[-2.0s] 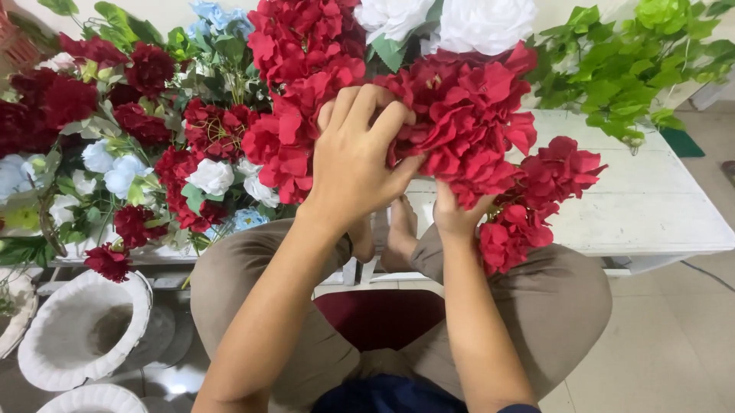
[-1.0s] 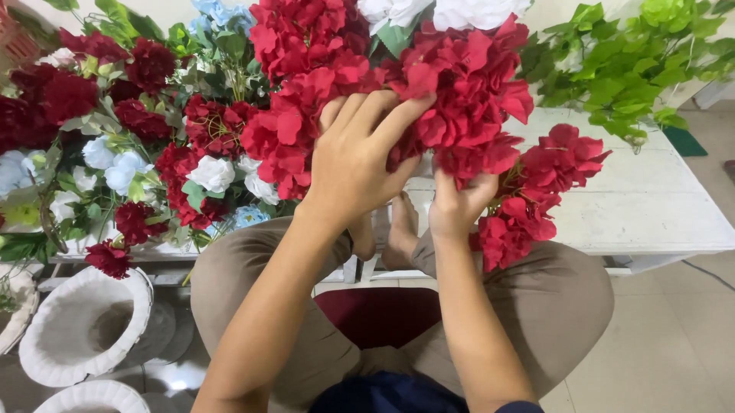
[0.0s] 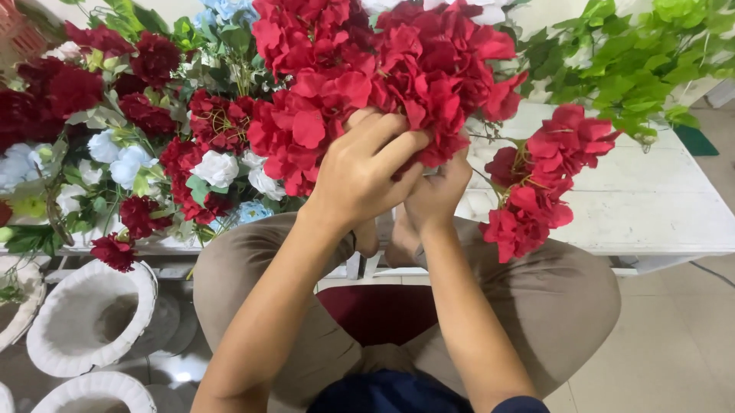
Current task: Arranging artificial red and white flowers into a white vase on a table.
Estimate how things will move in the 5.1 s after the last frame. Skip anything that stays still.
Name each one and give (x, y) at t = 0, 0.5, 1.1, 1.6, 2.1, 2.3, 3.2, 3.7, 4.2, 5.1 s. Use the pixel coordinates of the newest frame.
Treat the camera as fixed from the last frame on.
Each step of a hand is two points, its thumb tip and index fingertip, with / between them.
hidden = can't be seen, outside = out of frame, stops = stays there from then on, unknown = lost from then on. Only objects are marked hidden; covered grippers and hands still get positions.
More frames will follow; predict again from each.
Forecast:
white ornate vase with red and white flower arrangement: (396, 98) (399, 101) (398, 104) (404, 109) (403, 108) (402, 113) (391, 96) (350, 101) (353, 98) (364, 152)
left hand: (411, 147)/(421, 141) (433, 154)/(434, 156) (441, 157)/(423, 131) (461, 174)/(466, 124) (495, 224)/(500, 142) (501, 247)/(508, 212) (449, 154)/(423, 74) (423, 177)/(403, 86) (411, 144)/(397, 89) (410, 71)/outside
right hand: (406, 142)/(423, 131) (444, 137)/(450, 110) (450, 158)/(467, 138) (456, 159)/(468, 138) (462, 193)/(468, 176) (468, 197)/(472, 181) (474, 191)/(470, 174) (449, 186)/(442, 170) (410, 125)/(400, 106) (395, 133)/(386, 96)

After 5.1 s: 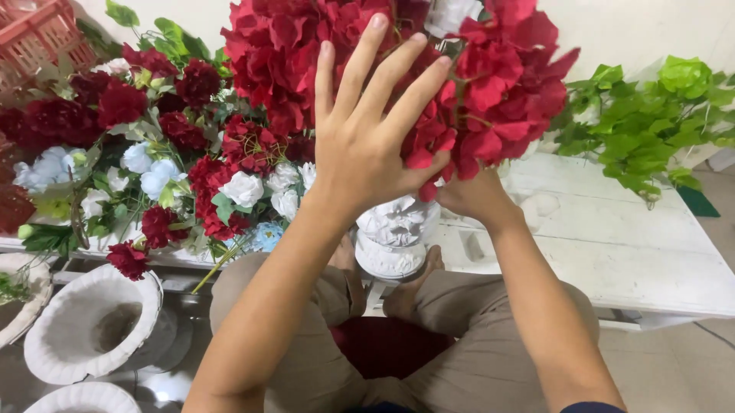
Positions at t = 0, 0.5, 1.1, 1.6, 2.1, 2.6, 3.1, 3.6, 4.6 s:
white ornate vase with red and white flower arrangement: (396, 195) (400, 188) (407, 187) (413, 205) (413, 200) (413, 197) (420, 199) stops
left hand: (453, 134)/(443, 68) (460, 99)/(458, 34) (452, 99)/(452, 38) (496, 94)/(491, 40) (478, 127)/(482, 74) (479, 129)/(487, 69) (492, 122)/(474, 51) (495, 121)/(481, 57) (413, 110)/(433, 94)
right hand: (422, 178)/(417, 144) (408, 172)/(423, 124) (416, 174)/(433, 156) (423, 189)/(442, 156) (427, 183)/(453, 138) (438, 176)/(450, 147) (451, 169)/(467, 139) (469, 116)/(469, 121) (491, 101)/(487, 100)

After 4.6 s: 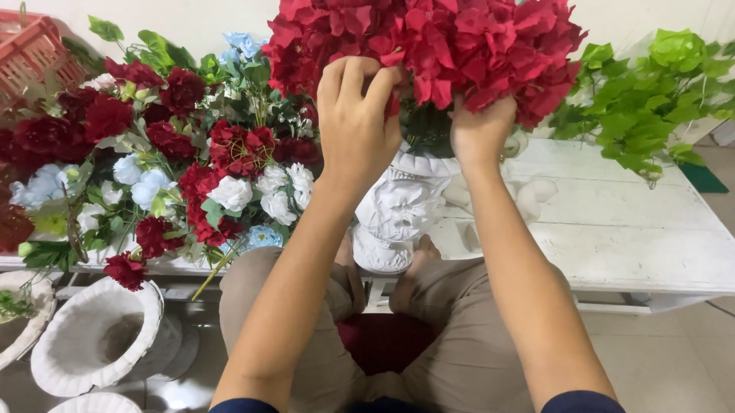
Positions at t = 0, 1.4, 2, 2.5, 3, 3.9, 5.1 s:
left hand: (377, 99)/(394, 80) (420, 102)/(425, 114) (431, 106)/(421, 44) (439, 113)/(423, 77) (381, 105)/(404, 77) (448, 121)/(435, 66) (411, 155)/(419, 135)
right hand: (465, 85)/(461, 84) (450, 105)/(468, 86) (469, 156)/(480, 148) (473, 137)/(481, 132) (451, 93)/(458, 95) (436, 134)/(435, 148) (399, 166)/(407, 159)

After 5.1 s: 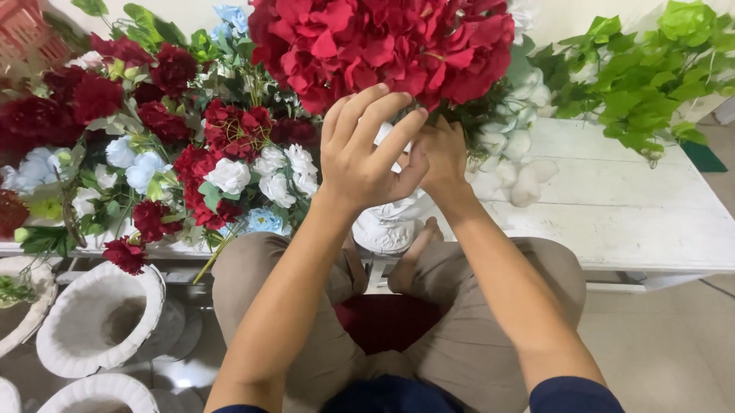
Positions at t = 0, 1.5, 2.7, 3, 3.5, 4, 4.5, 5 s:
white ornate vase with red and white flower arrangement: (396, 178) (393, 162) (403, 169) (403, 170) (400, 168) (396, 168) stops
left hand: (416, 135)/(425, 114) (399, 124)/(369, 103) (389, 128)/(342, 103) (395, 130)/(353, 89) (429, 140)/(392, 93) (412, 142)/(381, 96) (406, 142)/(376, 99) (405, 136)/(375, 100)
right hand: (401, 148)/(408, 140) (466, 110)/(456, 109) (431, 136)/(483, 148) (428, 136)/(484, 136) (423, 141)/(467, 93) (419, 150)/(440, 128) (428, 161)/(442, 137) (436, 162)/(455, 121)

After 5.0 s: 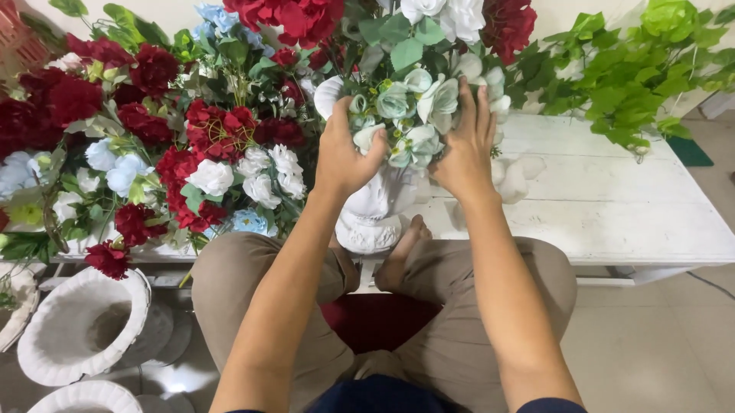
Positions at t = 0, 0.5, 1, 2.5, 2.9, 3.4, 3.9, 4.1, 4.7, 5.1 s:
white ornate vase with red and white flower arrangement: (377, 172) (377, 176) (373, 174) (369, 177) (359, 182) (358, 183) (375, 183) (376, 183) (372, 183) (364, 183)
left hand: (385, 134)/(355, 98) (358, 135)/(344, 105) (332, 119)/(329, 94) (324, 130)/(332, 97) (352, 116)/(344, 74) (365, 128)/(345, 92) (390, 153)/(359, 123) (407, 164)/(378, 120) (391, 154)/(367, 102) (354, 135)/(353, 99)
right hand: (419, 160)/(437, 118) (426, 165)/(428, 146) (413, 149)/(443, 104) (430, 144)/(430, 123) (381, 144)/(383, 130) (392, 170)/(385, 149) (420, 155)/(417, 149) (426, 169)/(427, 142) (410, 171)/(421, 139) (405, 173)/(409, 138)

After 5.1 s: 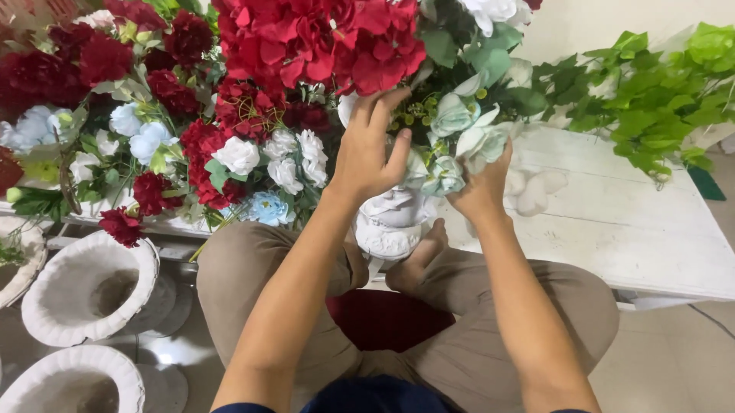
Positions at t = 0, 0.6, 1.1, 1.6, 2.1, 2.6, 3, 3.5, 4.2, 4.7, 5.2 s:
left hand: (404, 132)/(409, 94) (409, 126)/(406, 96) (411, 127)/(410, 107) (372, 123)/(392, 109) (386, 134)/(400, 118) (422, 126)/(399, 119) (402, 126)/(380, 106) (419, 124)/(402, 110) (418, 145)/(385, 129) (354, 127)/(376, 97) (391, 125)/(396, 93)
right hand: (442, 176)/(452, 141) (470, 182)/(468, 141) (445, 143)/(459, 120) (457, 162)/(461, 137) (448, 158)/(456, 137) (455, 164)/(433, 143) (428, 152)/(420, 138) (420, 134)/(428, 114) (422, 153)/(419, 108) (426, 157)/(413, 127) (410, 130)/(423, 130)

